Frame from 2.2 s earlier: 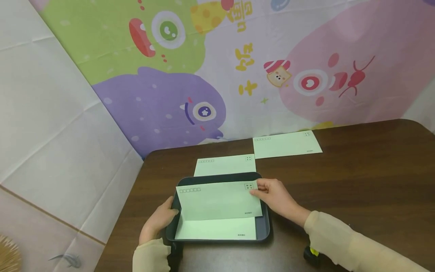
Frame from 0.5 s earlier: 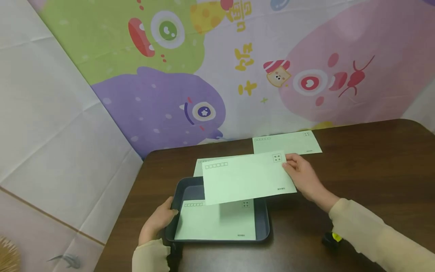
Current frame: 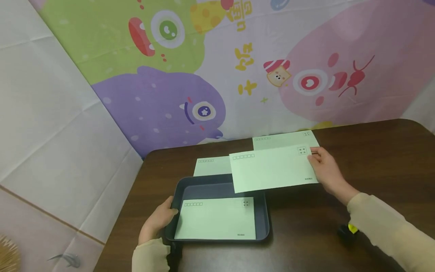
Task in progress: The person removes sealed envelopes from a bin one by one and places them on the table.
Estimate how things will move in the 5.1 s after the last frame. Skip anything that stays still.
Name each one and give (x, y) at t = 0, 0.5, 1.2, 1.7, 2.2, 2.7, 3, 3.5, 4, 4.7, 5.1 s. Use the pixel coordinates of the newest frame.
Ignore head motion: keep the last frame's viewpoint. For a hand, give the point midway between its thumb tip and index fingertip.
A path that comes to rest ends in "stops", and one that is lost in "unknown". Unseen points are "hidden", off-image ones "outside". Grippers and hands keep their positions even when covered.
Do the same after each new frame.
pale green envelope: (273, 168) (294, 165) (300, 168) (297, 167) stops
right hand: (302, 151) (322, 152) (326, 151) (322, 151) (320, 152) (319, 152) (319, 152) (319, 154) stops

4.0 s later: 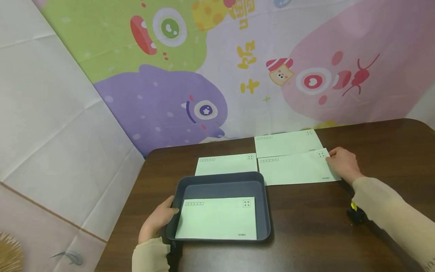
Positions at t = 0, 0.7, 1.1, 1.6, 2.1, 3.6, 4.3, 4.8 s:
right hand: (322, 156) (321, 157) (321, 156) (321, 156) (307, 151) (242, 203) stops

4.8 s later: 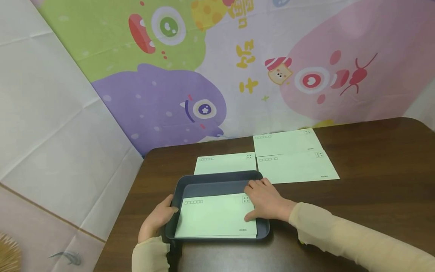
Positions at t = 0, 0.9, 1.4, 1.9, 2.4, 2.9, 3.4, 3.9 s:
pale green envelope: (217, 215) (217, 213) (218, 209) (218, 204) (220, 204) (217, 204) (223, 199) (231, 195)
right hand: (242, 204) (243, 195) (243, 191) (244, 186) (245, 182) (245, 183) (247, 177) (258, 170)

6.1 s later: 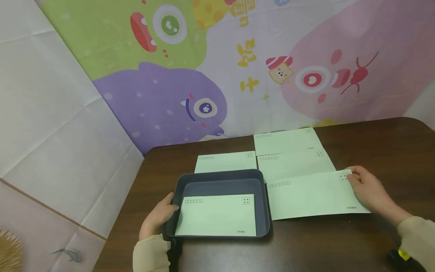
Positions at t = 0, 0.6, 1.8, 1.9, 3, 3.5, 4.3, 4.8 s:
right hand: (337, 169) (328, 173) (329, 179) (329, 179) (320, 177) (292, 174) (250, 189) (242, 200)

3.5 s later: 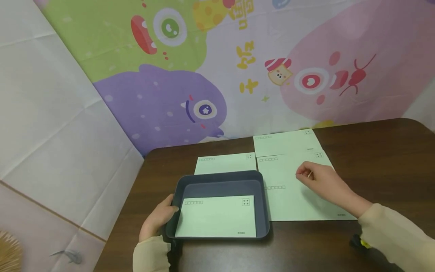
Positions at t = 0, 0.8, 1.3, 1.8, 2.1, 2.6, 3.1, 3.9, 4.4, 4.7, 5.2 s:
pale green envelope: (217, 217) (217, 217) (217, 217) (218, 217) (218, 216) (218, 216) (218, 213) (217, 208) (216, 207) (218, 204) (228, 194)
right hand: (291, 175) (249, 190) (241, 202) (243, 207) (243, 207) (242, 203) (241, 198) (244, 189) (244, 192) (246, 188) (258, 177)

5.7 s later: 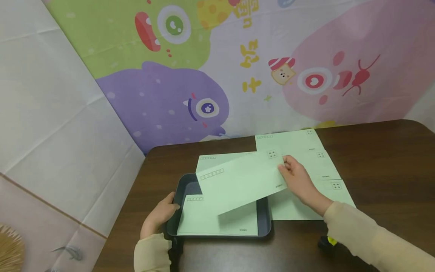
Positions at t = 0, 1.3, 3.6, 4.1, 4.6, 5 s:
pale green envelope: (243, 180) (322, 145) hidden (353, 136) stops
right hand: (273, 162) (346, 143) unknown

